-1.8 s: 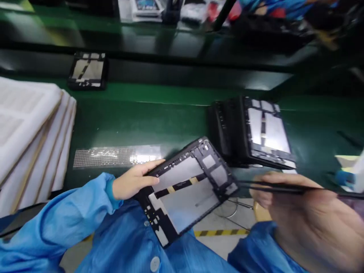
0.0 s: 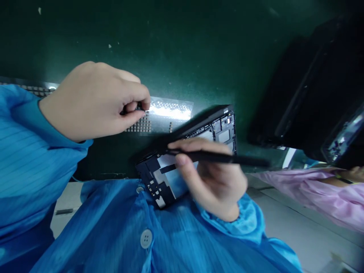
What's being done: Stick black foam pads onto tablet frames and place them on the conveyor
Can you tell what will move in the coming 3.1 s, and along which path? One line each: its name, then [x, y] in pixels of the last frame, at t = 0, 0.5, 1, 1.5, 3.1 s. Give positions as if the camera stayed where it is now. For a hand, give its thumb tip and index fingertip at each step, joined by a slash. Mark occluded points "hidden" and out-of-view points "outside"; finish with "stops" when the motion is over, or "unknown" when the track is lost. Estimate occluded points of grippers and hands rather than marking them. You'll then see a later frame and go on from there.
black tweezers: [219, 158] [188, 96] [222, 158] [239, 120] [276, 140]
left hand: [145, 103]/[137, 110] [141, 109]/[136, 110] [150, 106]/[137, 109] [145, 105]/[136, 108] unknown
right hand: [172, 156]/[176, 144] [156, 118]/[156, 110] [191, 156]/[194, 152] [175, 138]/[176, 128] [211, 134]/[217, 126]

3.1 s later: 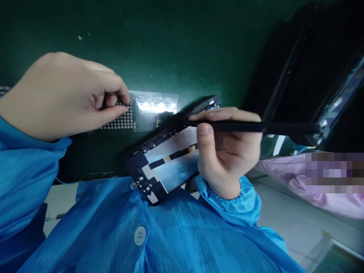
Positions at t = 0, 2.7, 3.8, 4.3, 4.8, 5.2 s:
black tweezers: [250, 127] [272, 112] [264, 163] [260, 170] [222, 186] [317, 128]
black and silver tablet frame: [173, 153] [173, 153] [188, 157] [188, 151] [190, 155] hidden
right hand: [192, 125]/[195, 117] [196, 119]/[202, 106] [240, 158]/[240, 158] [230, 165]/[238, 164] [209, 183]/[208, 185] [265, 101]/[277, 68]

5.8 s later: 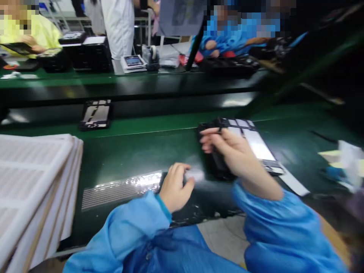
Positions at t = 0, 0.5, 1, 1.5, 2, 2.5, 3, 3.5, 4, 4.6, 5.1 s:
black tweezers: [219, 132] [314, 178] [221, 180] [151, 163] [161, 166] [168, 196] [151, 165] [170, 176] [172, 193] [150, 167] [183, 172]
black and silver tablet frame: [253, 144] [251, 151] [180, 207] [174, 204] stops
left hand: [199, 176]/[193, 167] [245, 152]/[231, 145] [155, 205]/[157, 189] [140, 182]/[141, 183] [141, 179]/[140, 181] [140, 178]/[140, 182] [142, 178]/[141, 182] [141, 179]/[140, 181] [143, 176]/[141, 180] [142, 180]/[141, 181] [143, 178]/[140, 180]
right hand: [206, 129]/[205, 130] [285, 169]/[278, 174] [210, 182]/[205, 179] [145, 175]/[145, 171] [152, 179]/[151, 175] [159, 203]/[154, 193] [142, 176]/[145, 173] [161, 182]/[161, 180] [162, 198]/[158, 191] [142, 178]/[146, 176] [175, 174]/[175, 173]

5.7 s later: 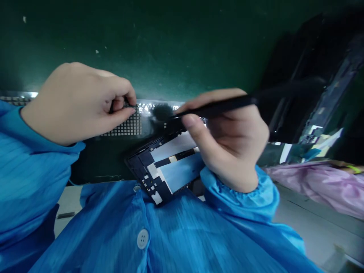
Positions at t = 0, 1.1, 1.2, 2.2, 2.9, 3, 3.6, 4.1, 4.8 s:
black tweezers: [245, 101] [257, 122] [257, 122] [171, 90] [275, 175] [272, 174] [278, 192] [317, 213] outside
black and silver tablet frame: [171, 159] [171, 159] [171, 159] [171, 159] [197, 158] [195, 158] [189, 153] [267, 143] hidden
left hand: [136, 106]/[124, 108] [133, 109]/[125, 104] [131, 108]/[126, 103] [129, 109]/[126, 107] [177, 178]/[156, 134] [176, 178]/[155, 131] [177, 177]/[157, 126] [193, 210]/[189, 135] [215, 155]/[215, 130]
right hand: [180, 118]/[179, 110] [217, 118]/[222, 118] [214, 120]/[221, 117] [139, 115]/[147, 107] [246, 170]/[247, 168] [244, 169]/[246, 168] [244, 177]/[245, 178] [265, 170]/[259, 151] unknown

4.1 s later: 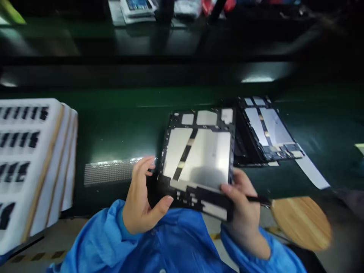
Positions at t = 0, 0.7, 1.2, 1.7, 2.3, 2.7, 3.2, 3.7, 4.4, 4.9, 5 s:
black tweezers: [256, 199] [187, 106] [333, 134] [243, 142] [159, 151] [158, 149] [170, 180] [160, 156] [172, 173] [172, 163] [163, 159]
black and silver tablet frame: [198, 161] [94, 84] [94, 84] [94, 84] hidden hidden hidden hidden hidden hidden hidden
black and silver tablet frame: [268, 127] [268, 127] [266, 123] [185, 193] [176, 187] stops
left hand: [167, 195]/[153, 161] [186, 173]/[184, 161] [266, 130]/[247, 124] [163, 194]/[169, 174] [142, 162]/[142, 165] [143, 159]/[142, 164] stops
right hand: [212, 176]/[213, 168] [173, 101]/[172, 106] [303, 124]/[298, 129] unknown

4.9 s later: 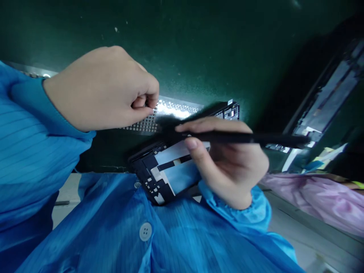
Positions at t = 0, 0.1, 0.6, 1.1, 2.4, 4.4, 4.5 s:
black tweezers: [242, 138] [209, 117] [200, 114] [271, 134] [282, 129] [278, 180] [275, 182]
left hand: [164, 98]/[142, 109] [161, 101]/[143, 110] [153, 105]/[143, 110] [165, 105]/[142, 108] [169, 103]/[139, 98] unknown
right hand: [177, 144]/[180, 133] [172, 133]/[170, 125] [171, 125]/[166, 123] [223, 129]/[228, 126] [243, 122]/[246, 121] [245, 171]/[251, 170] [239, 172]/[250, 171]

